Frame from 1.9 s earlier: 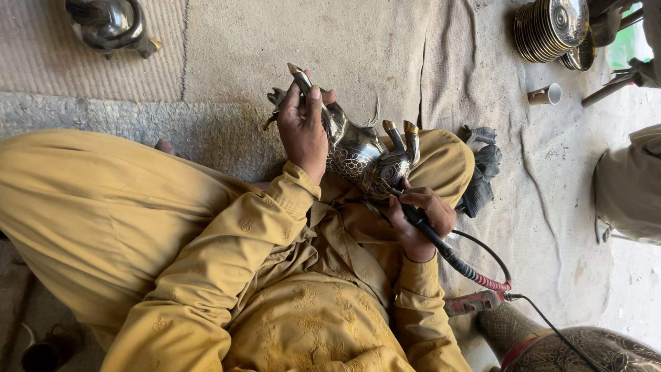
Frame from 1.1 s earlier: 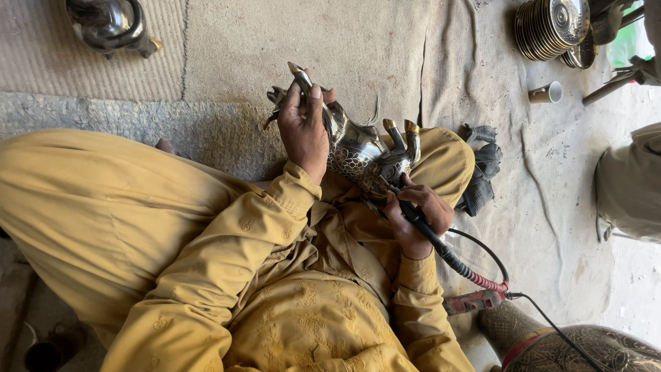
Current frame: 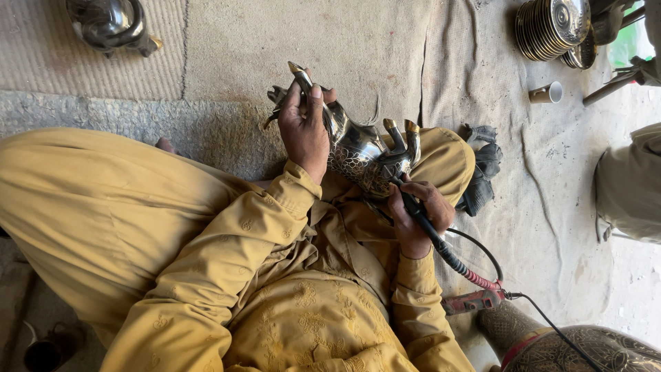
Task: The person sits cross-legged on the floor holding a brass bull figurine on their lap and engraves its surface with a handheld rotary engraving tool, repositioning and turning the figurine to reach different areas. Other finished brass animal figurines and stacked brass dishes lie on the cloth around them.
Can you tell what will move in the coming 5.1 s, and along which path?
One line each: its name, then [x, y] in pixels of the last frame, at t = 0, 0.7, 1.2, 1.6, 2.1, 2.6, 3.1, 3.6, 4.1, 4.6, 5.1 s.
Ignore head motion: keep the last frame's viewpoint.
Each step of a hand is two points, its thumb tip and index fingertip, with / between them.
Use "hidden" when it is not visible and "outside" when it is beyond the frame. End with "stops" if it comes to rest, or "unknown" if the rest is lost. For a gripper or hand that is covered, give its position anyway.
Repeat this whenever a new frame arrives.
black rotary engraving handpiece: [420, 218] [433, 222] [430, 220] [431, 223] [430, 224] [428, 232] [423, 231] [421, 230] [420, 227] [419, 225] [427, 227]
right hand: [393, 184]/[404, 187] [408, 191]/[417, 198] [402, 190]/[412, 197] [403, 192]/[413, 198] [402, 195]/[410, 201] [398, 204]/[408, 207] [393, 204]/[403, 208] [389, 203]/[400, 208] [388, 200]/[396, 202] [389, 198]/[398, 201] [397, 195]/[406, 198]

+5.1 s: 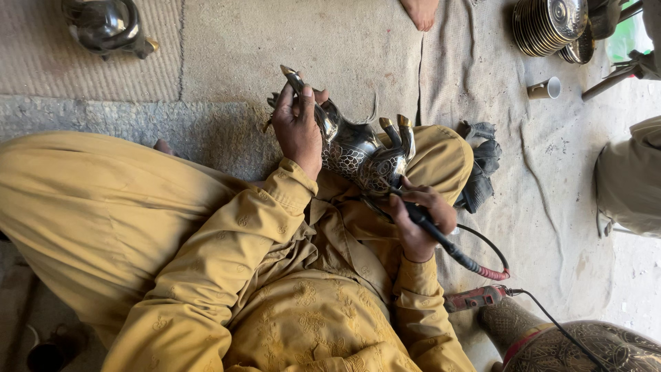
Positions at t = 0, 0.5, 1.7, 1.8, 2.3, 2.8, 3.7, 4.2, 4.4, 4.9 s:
engraved brass bull figurine: [347, 150] [340, 148] [338, 148] [339, 146] [327, 86] [291, 100] [309, 133] [325, 151] [324, 150] [332, 154]
black rotary engraving handpiece: [426, 224] [465, 202] [461, 199] [461, 198] [463, 192] [461, 190] [463, 198] [461, 200] [463, 206] [455, 198]
left hand: [307, 89]/[300, 72] [299, 91]/[303, 92] [334, 163]/[363, 137] [337, 156]/[367, 131] [352, 132]/[328, 57] [245, 76]/[294, 41] [257, 78]/[332, 83] [294, 92]/[352, 109] [295, 93]/[354, 114] [311, 99]/[345, 110]
right hand: [396, 193]/[405, 196] [441, 168]/[451, 174] [438, 162]/[446, 168] [438, 160]/[446, 167] [441, 156]/[448, 163] [442, 153]/[448, 161] [442, 165]/[452, 171] [438, 167]/[448, 173] [439, 175]/[451, 181] [433, 165]/[443, 170]

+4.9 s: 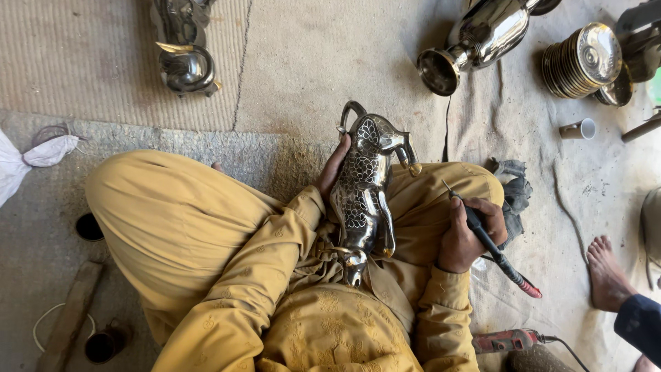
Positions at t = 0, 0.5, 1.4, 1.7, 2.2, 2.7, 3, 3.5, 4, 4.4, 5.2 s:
engraved brass bull figurine: [362, 183] [360, 179] [341, 159] [352, 174] [362, 166] [359, 171] [355, 168] [366, 163] stops
black rotary engraving handpiece: [480, 231] [484, 236] [477, 229] [467, 242] [446, 256] [438, 235] [434, 231] [439, 230] [440, 218] [442, 213] [433, 217]
left hand: [347, 134]/[377, 144] [342, 129]/[384, 144] [300, 114]/[354, 115] [332, 129]/[368, 121] [317, 146]/[360, 128] [351, 176]/[354, 135] [351, 170]/[354, 146] [358, 175]/[361, 146] [360, 180]/[365, 157] stops
right hand: [458, 198]/[468, 204] [462, 203]/[473, 211] [454, 197]/[464, 204] [444, 213]/[455, 216] [416, 228]/[432, 230] [411, 207]/[421, 210] [400, 205]/[414, 206] [410, 204]/[422, 204] [404, 195]/[417, 192] [407, 191]/[421, 188] [397, 188]/[407, 187]

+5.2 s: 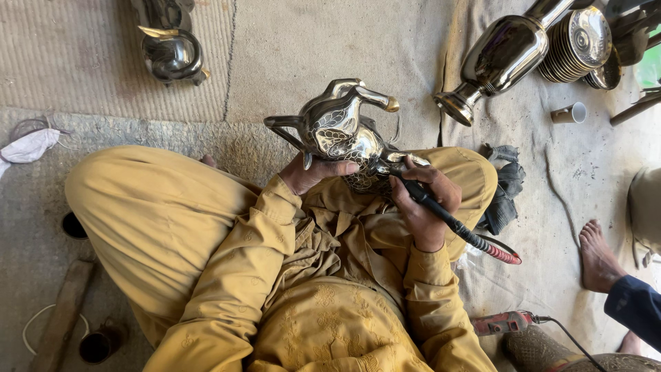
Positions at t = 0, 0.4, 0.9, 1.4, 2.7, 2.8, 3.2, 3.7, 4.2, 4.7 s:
black rotary engraving handpiece: [431, 204] [427, 203] [425, 208] [422, 207] [427, 208] [427, 207] [428, 208] [430, 206] [428, 204] [448, 212]
left hand: [353, 168]/[359, 142] [353, 168]/[358, 143] [351, 169]/[356, 143] [351, 169]/[356, 143] [350, 168]/[356, 143] [351, 168]/[356, 143] [351, 168]/[357, 143] [351, 168]/[357, 141] [352, 169]/[358, 142] [345, 160]/[350, 130]
right hand: [394, 175]/[404, 174] [392, 176]/[402, 174] [389, 184]/[399, 185] [385, 185]/[395, 183] [393, 181]/[403, 181] [392, 181]/[402, 182] [392, 178]/[402, 180] [396, 177]/[406, 178] [391, 176]/[402, 174] [420, 178]/[432, 180]

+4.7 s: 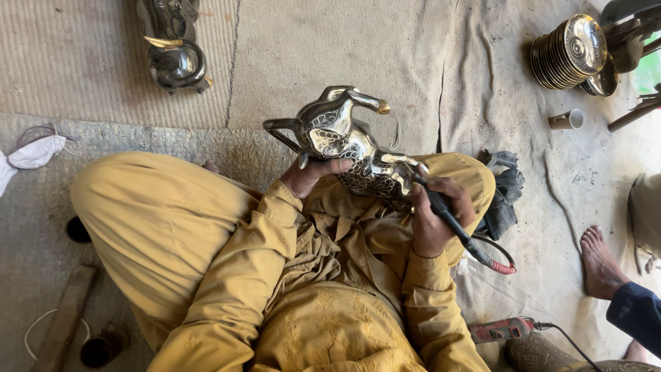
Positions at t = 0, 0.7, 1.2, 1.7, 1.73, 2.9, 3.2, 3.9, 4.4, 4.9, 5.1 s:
engraved brass bull figurine: [353, 154] [318, 130] [309, 107] [304, 101] [305, 101] [364, 130] [371, 137] stops
black rotary engraving handpiece: [447, 217] [479, 204] [469, 202] [470, 204] [469, 204] [444, 234] [416, 239] [405, 239] [407, 238] [410, 244] [419, 237]
left hand: [345, 165]/[350, 137] [312, 109]/[299, 102] [315, 109]/[283, 110] [313, 111]/[292, 115] [318, 112]/[288, 117] [362, 115]/[365, 119] [370, 120]/[371, 125] [377, 128]/[380, 121] stops
right hand: [419, 183]/[431, 185] [456, 166]/[466, 171] [444, 170]/[456, 175] [444, 170]/[456, 175] [444, 170]/[456, 174] [411, 215]/[424, 213] [386, 218]/[396, 217] [379, 213]/[389, 210] [378, 215]/[389, 214] [375, 221]/[385, 221] [387, 215]/[398, 213]

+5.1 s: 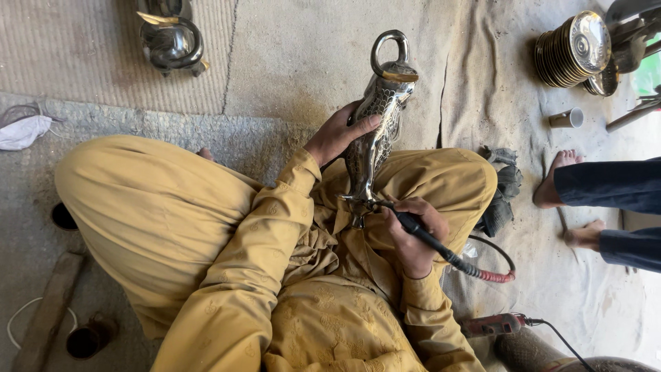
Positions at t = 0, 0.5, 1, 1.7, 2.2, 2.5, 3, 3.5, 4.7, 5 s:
black rotary engraving handpiece: [418, 231] [401, 233] [402, 233] [415, 238] [415, 234] [415, 234] [410, 238] stops
right hand: [386, 209]/[398, 207] [375, 208]/[386, 204] [377, 208]/[388, 206] [384, 214]/[394, 216] [385, 214]/[394, 214] [383, 214]/[393, 216] [377, 219]/[385, 221] [372, 218]/[380, 213] [373, 221]/[381, 222] [378, 213]/[388, 211]

